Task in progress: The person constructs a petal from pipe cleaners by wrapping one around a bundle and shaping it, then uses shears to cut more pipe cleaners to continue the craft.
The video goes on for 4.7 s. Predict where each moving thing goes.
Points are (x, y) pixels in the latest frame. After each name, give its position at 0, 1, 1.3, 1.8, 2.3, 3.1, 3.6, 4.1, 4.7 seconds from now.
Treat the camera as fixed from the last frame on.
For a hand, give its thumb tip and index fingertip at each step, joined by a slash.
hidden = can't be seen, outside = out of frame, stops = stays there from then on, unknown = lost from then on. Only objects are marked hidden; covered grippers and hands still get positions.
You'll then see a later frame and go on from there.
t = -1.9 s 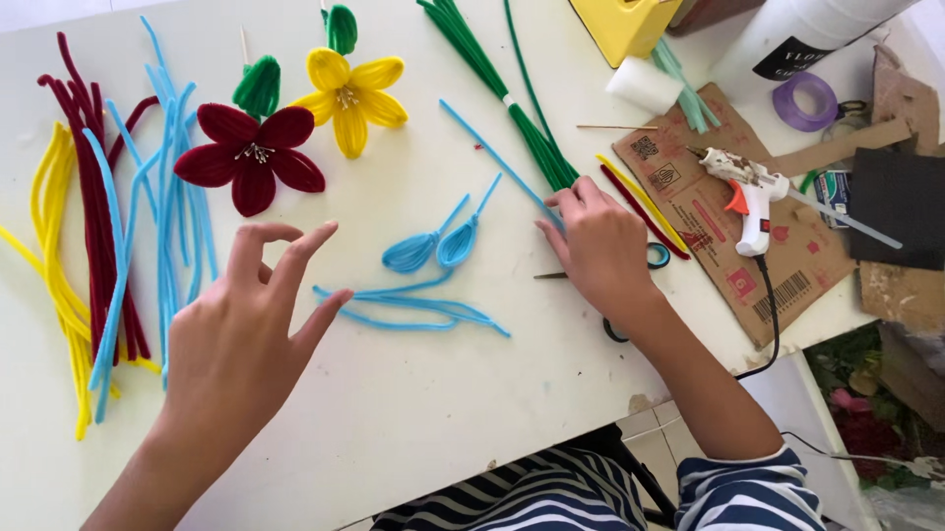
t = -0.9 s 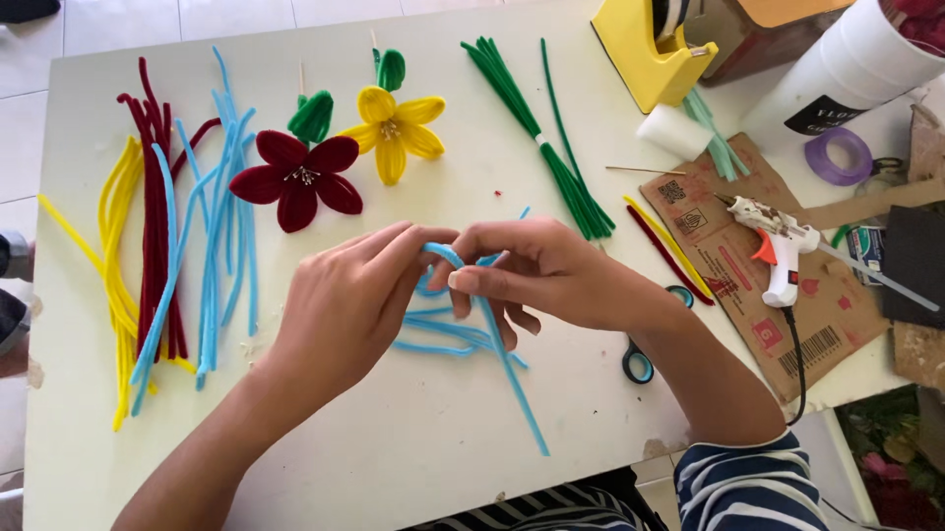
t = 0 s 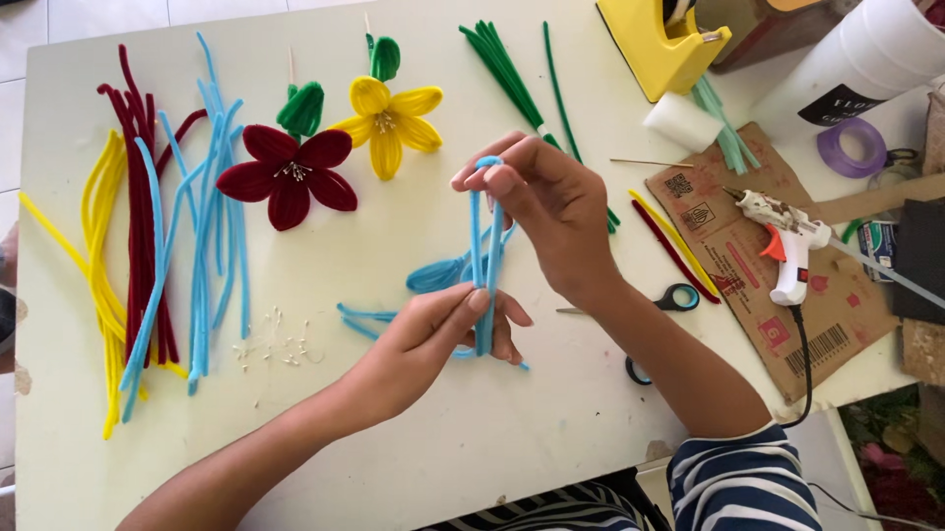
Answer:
long light blue pipe cleaner: (486, 243) (504, 240) (511, 242) (525, 256) (528, 242) (317, 227) (316, 214) (314, 249) (389, 270)
short light blue pipe cleaner: (420, 316) (420, 316) (420, 316) (420, 316) (420, 316) (420, 316) (394, 282) (419, 268) (465, 248)
left hand: (484, 292)/(525, 325) (484, 306)/(517, 341) (491, 321)/(517, 352) (496, 331)/(509, 370) (486, 320)/(491, 365) (333, 227)/(378, 237) (330, 219)/(347, 271) (409, 263)/(401, 255) (443, 294)/(385, 316)
right hand: (498, 171)/(484, 187) (542, 149)/(480, 161) (548, 153)/(498, 152) (566, 182)/(517, 171) (577, 163)/(542, 153) (411, 312)/(418, 301) (411, 291)/(420, 284) (454, 320)/(430, 299) (476, 287)/(484, 267)

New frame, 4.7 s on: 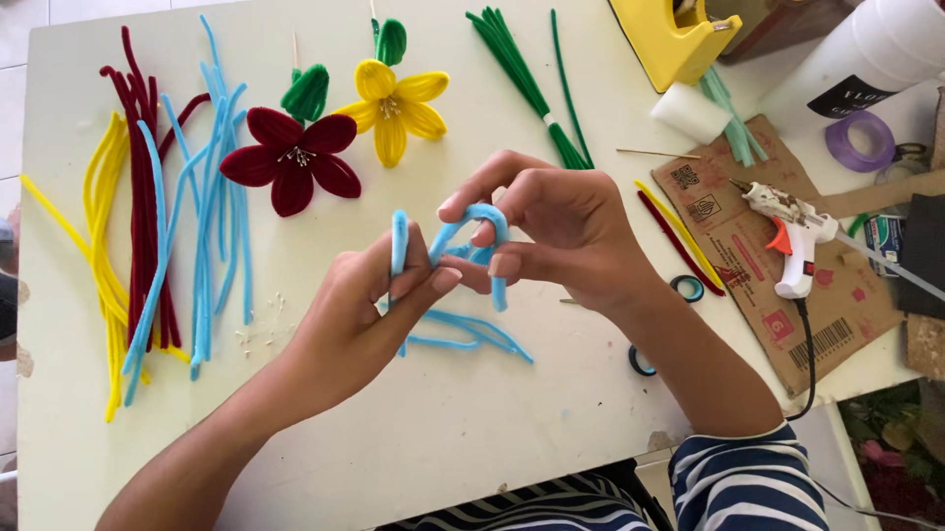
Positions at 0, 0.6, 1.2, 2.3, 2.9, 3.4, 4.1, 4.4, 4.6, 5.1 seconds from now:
long light blue pipe cleaner: (399, 251) (415, 278) (433, 288) (403, 288) (379, 266) (393, 254) (320, 256) (405, 263) (404, 265) (325, 253)
short light blue pipe cleaner: (475, 229) (487, 245) (499, 256) (514, 254) (478, 262) (454, 285) (470, 302) stops
short light blue pipe cleaner: (470, 320) (470, 320) (470, 320) (470, 320) (470, 320) (470, 320) (449, 317) (464, 303) (458, 300) (426, 252)
left hand: (453, 276)/(394, 296) (457, 300)/(410, 319) (449, 311)/(429, 333) (461, 328)/(465, 301) (461, 301)/(431, 301) (428, 308)/(372, 294) (391, 296)/(305, 302) (433, 302)/(408, 261) (435, 276)/(384, 284) (395, 259)/(334, 296)
right hand: (487, 267)/(494, 248) (482, 273)/(539, 249) (508, 270)/(473, 252) (538, 229)/(516, 211) (497, 228)/(481, 212) (481, 273)/(467, 254) (479, 307)/(493, 320) (476, 301)/(480, 299) (477, 300)/(470, 283) (467, 232)/(473, 237)

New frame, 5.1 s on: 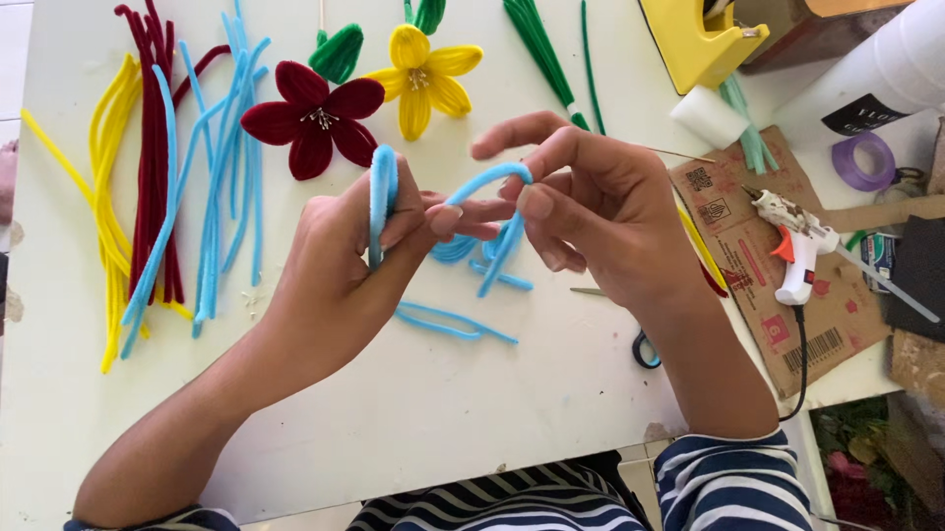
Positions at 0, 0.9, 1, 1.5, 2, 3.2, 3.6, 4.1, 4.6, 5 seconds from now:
long light blue pipe cleaner: (381, 199) (410, 244) (416, 245) (422, 254) (333, 202) (309, 193) (361, 217) (403, 246) (393, 245) (404, 245)
short light blue pipe cleaner: (499, 199) (506, 220) (507, 228) (519, 224) (498, 277) (476, 285) stops
short light blue pipe cleaner: (461, 320) (461, 320) (461, 320) (461, 320) (461, 320) (470, 239) (507, 241) (509, 254) (513, 245) (513, 246)
left hand: (448, 213)/(386, 244) (479, 275)/(410, 292) (482, 283)/(416, 297) (494, 291)/(414, 296) (300, 165)/(329, 255) (434, 200)/(322, 221) (472, 254)/(371, 245) (490, 271)/(412, 266) (488, 280)/(391, 270) (490, 281)/(398, 269)
right hand: (525, 192)/(525, 200) (543, 204)/(524, 99) (539, 213)/(497, 173) (551, 182)/(529, 162) (478, 285)/(478, 271) (496, 279)/(482, 266) (524, 283)/(532, 258) (505, 270)/(523, 251) (543, 280)/(540, 224) (539, 232)/(490, 214)

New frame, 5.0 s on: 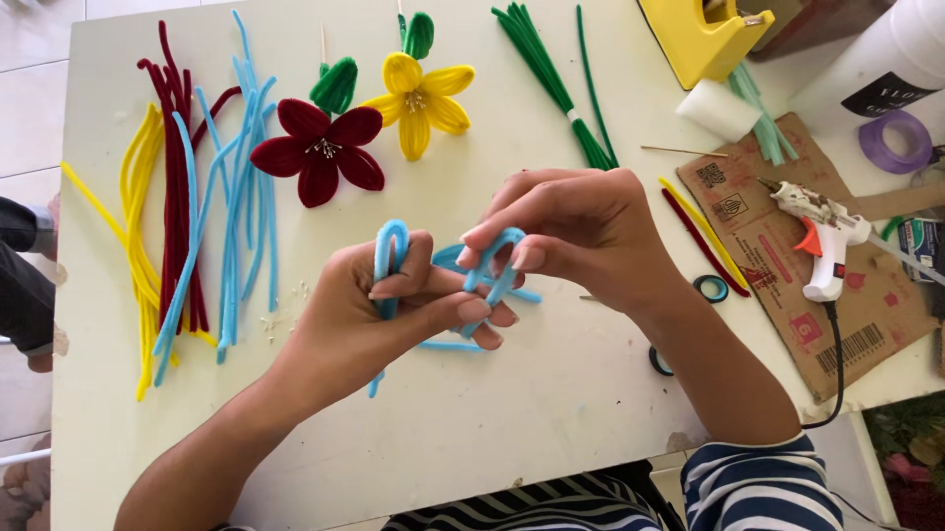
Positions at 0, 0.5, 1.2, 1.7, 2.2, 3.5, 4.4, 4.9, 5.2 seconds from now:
long light blue pipe cleaner: (388, 273) (394, 271) (420, 310) (416, 356) (553, 288) (427, 328) (467, 370) (470, 368) (474, 380)
short light blue pipe cleaner: (472, 303) (472, 303) (472, 303) (472, 303) (472, 303) (472, 303) (513, 322) (504, 338) (500, 331)
short light blue pipe cleaner: (493, 268) (493, 278) (501, 255) (446, 253) (524, 254) (400, 210) (436, 300) (428, 303) (439, 316)
left hand: (476, 303)/(384, 297) (480, 307)/(389, 301) (416, 236)/(497, 328) (433, 268)/(456, 341) (543, 294)/(553, 355) (434, 259)/(461, 270) (466, 318)/(483, 332) (465, 331)/(479, 307) (467, 336)/(473, 314)
right hand: (514, 254)/(472, 237) (505, 268)/(495, 240) (523, 292)/(551, 257) (483, 339)/(476, 319) (570, 315)/(603, 232) (474, 259)/(473, 261) (511, 323)/(487, 319) (501, 357)/(474, 329) (488, 348)/(472, 324)

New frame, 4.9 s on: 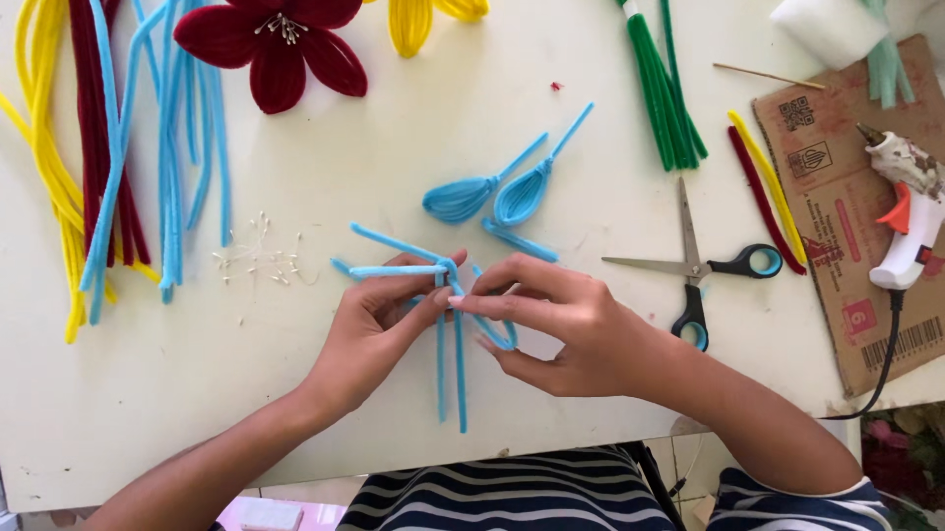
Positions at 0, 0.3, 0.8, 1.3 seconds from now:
long light blue pipe cleaner: (450, 342) (455, 356) (465, 349) (480, 366)
short light blue pipe cleaner: (495, 322) (491, 311) (493, 312) (483, 287)
short light blue pipe cleaner: (402, 258) (415, 275) (411, 273) (423, 319)
left hand: (448, 298)/(469, 265) (449, 302)/(460, 273) (459, 313)/(472, 297) (465, 328)/(453, 246)
right hand: (489, 337)/(456, 305) (474, 324)/(455, 296) (476, 366)/(466, 290) (469, 352)/(470, 300)

